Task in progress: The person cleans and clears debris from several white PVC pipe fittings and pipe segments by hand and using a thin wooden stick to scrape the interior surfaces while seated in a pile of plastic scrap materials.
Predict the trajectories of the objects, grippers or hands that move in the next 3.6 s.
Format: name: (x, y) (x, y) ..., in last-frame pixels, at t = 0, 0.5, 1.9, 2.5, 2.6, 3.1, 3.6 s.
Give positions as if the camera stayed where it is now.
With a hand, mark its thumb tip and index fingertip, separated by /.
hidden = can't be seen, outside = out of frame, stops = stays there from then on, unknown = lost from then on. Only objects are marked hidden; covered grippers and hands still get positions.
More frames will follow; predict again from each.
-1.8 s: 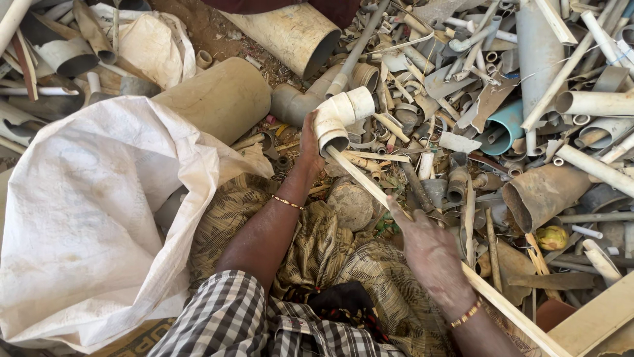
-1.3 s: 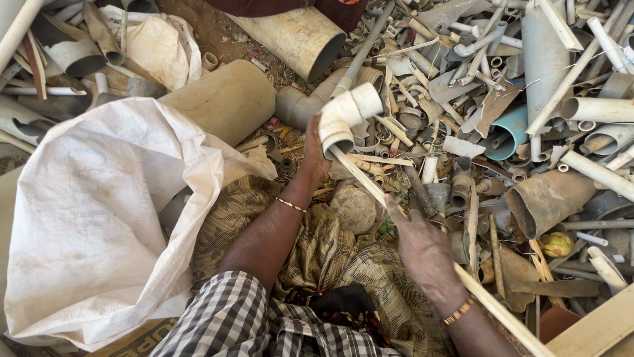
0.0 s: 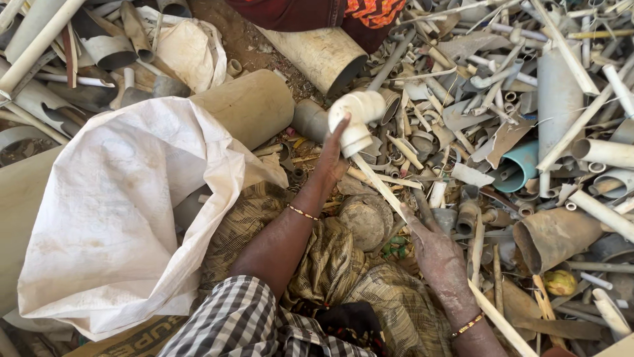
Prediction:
white PVC elbow fitting: (352, 116) (343, 127) (357, 144) (340, 141) (340, 141) (345, 113) (364, 113)
long thin pale stick: (454, 268) (457, 265) (462, 279) (467, 271) (469, 271) (478, 262) (460, 246)
left hand: (349, 119)/(349, 117) (343, 121)/(342, 118) (352, 134)/(343, 131) (340, 130)/(324, 128) (339, 128)/(321, 127) (368, 147)/(315, 111) (384, 154)/(341, 102)
right hand: (409, 231)/(403, 202) (419, 233)/(413, 206) (439, 235)/(415, 211) (428, 235)/(421, 207) (430, 237)/(422, 211) (446, 230)/(447, 205) (434, 222)/(436, 200)

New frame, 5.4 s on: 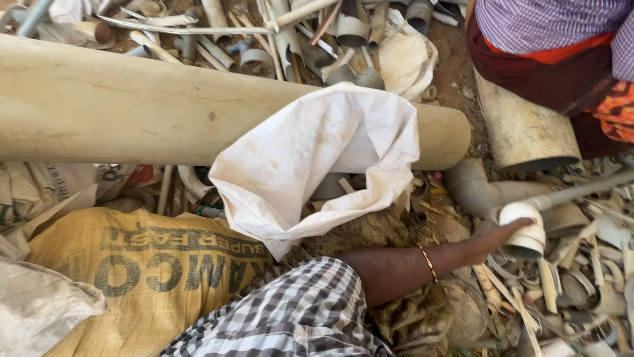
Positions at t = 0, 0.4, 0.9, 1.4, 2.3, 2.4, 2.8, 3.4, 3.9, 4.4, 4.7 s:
white PVC elbow fitting: (521, 228) (517, 215) (515, 218) (515, 222) (506, 220) (502, 220) (500, 218) (494, 212) stops
long thin pale stick: (525, 322) outside outside outside outside outside outside outside outside outside outside
left hand: (529, 220)/(509, 211) (522, 206)/(497, 196) (530, 217)/(488, 195) (532, 224)/(493, 199) (518, 210)/(491, 200) (513, 210)/(487, 200) (510, 206)/(487, 198) (504, 199)/(478, 196) stops
right hand: (535, 328)/(542, 309) outside outside outside/(565, 343) outside outside outside outside outside outside outside

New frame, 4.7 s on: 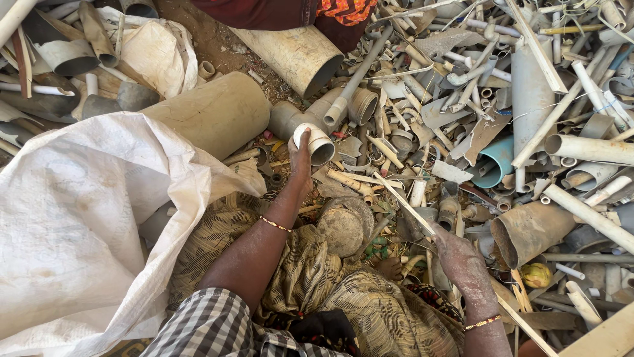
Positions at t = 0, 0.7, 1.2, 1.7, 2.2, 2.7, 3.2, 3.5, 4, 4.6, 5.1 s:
white PVC elbow fitting: (313, 143) (325, 146) (333, 142) (340, 149) (332, 148) (325, 142) (320, 141) (329, 142) (341, 140) (351, 141) (340, 151)
long thin pale stick: (466, 268) (456, 251) (460, 267) (442, 285) (444, 284) (436, 279) (425, 278) (425, 278) (435, 292) (448, 303) (440, 308)
left hand: (307, 130)/(293, 134) (305, 131)/(324, 136) (335, 137)/(311, 132) (339, 144)/(323, 134) (330, 143)/(319, 133) (324, 137)/(308, 127) (322, 136)/(301, 127) (306, 130)/(317, 135) (303, 138)/(332, 138) (323, 144)/(337, 148) (325, 145)/(333, 151)
right hand: (436, 238)/(431, 220) (437, 237)/(434, 216) (432, 236)/(412, 211) (398, 244)/(386, 216) (407, 248)/(391, 212) (403, 235)/(402, 211) (388, 251)/(384, 226) (386, 252)/(386, 224) (404, 263)/(390, 226) (403, 261)/(390, 219) (391, 254)/(386, 222)

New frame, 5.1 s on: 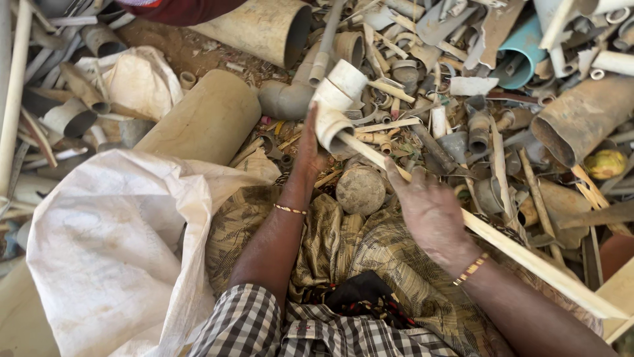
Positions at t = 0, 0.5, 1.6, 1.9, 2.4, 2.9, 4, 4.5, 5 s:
white PVC elbow fitting: (333, 103) (334, 108) (318, 118) (316, 119) (317, 119) (320, 119) (319, 118) (316, 118) (316, 112)
long thin pale stick: (477, 225) (477, 238) (476, 229) (480, 240) (481, 231) (483, 230) (484, 224) (473, 233) (477, 220)
left hand: (314, 104)/(328, 106) (320, 112)/(334, 114) (321, 117)/(331, 120) (321, 123)/(327, 121) (322, 123)/(326, 117) (325, 124)/(326, 117) (321, 122)/(328, 120) (325, 117)/(321, 112) (326, 110)/(307, 103)
right hand: (412, 188)/(397, 158) (405, 198)/(388, 165) (403, 198)/(385, 167) (403, 195)/(392, 163) (402, 194)/(392, 165) (414, 188)/(402, 158) (406, 190)/(400, 164) (402, 190)/(388, 162) (414, 191)/(396, 166)

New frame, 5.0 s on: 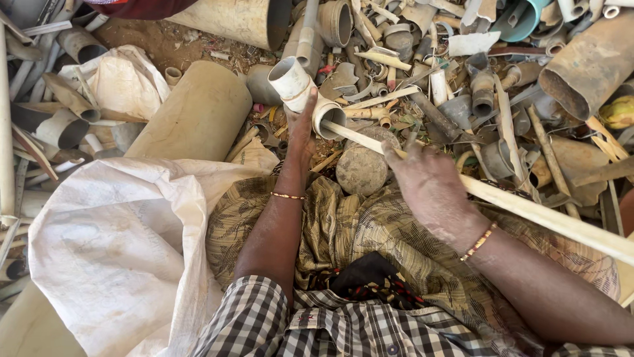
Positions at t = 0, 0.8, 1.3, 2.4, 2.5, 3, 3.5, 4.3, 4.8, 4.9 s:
white PVC elbow fitting: (305, 95) (302, 92) (310, 93) (309, 93) (312, 93) (305, 88) (300, 79) (293, 91) (290, 92) (290, 96)
long thin pale stick: (479, 189) (485, 189) (478, 149) (482, 143) (482, 142) (485, 146) (485, 147) (489, 146) (478, 160) (473, 168)
left hand: (314, 92)/(295, 86) (313, 96)/(294, 87) (321, 86)/(280, 78) (331, 94)/(277, 68) (331, 94)/(280, 68) (326, 87)/(276, 65) (322, 82)/(270, 68) (290, 83)/(308, 85) (291, 87)/(299, 87) (291, 89)/(304, 90)
right hand: (412, 166)/(391, 142) (415, 169)/(394, 147) (448, 121)/(463, 112) (442, 125)/(433, 106) (441, 126)/(433, 109) (439, 132)/(430, 111) (436, 132)/(429, 112) (440, 130)/(433, 111) (438, 157)/(425, 135) (427, 161)/(413, 137)

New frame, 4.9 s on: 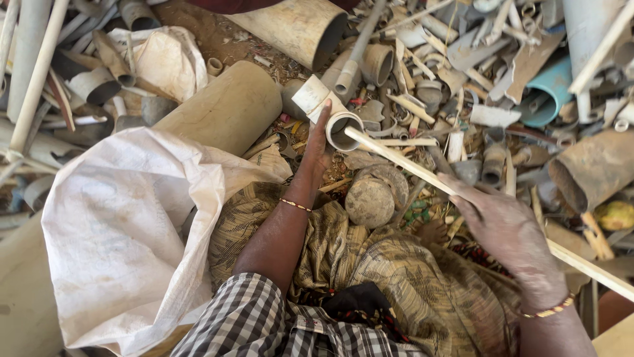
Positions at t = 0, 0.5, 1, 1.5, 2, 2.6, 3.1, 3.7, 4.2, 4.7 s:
white PVC elbow fitting: (326, 111) (325, 122) (334, 127) stops
long thin pale stick: (497, 215) (484, 251) (477, 245) (473, 254) (481, 237) (485, 234) (483, 234) (475, 240) (478, 244) (482, 241)
left hand: (329, 105)/(340, 108) (325, 117)/(338, 121) (334, 123)/(338, 123) (329, 122)/(335, 120) (335, 121)/(337, 119) stops
right hand: (453, 199)/(443, 174) (427, 213)/(407, 177) (408, 187)/(393, 158) (403, 193)/(397, 162) (407, 189)/(397, 154) (413, 191)/(399, 152) (409, 193)/(399, 157) (408, 197)/(399, 155) stops

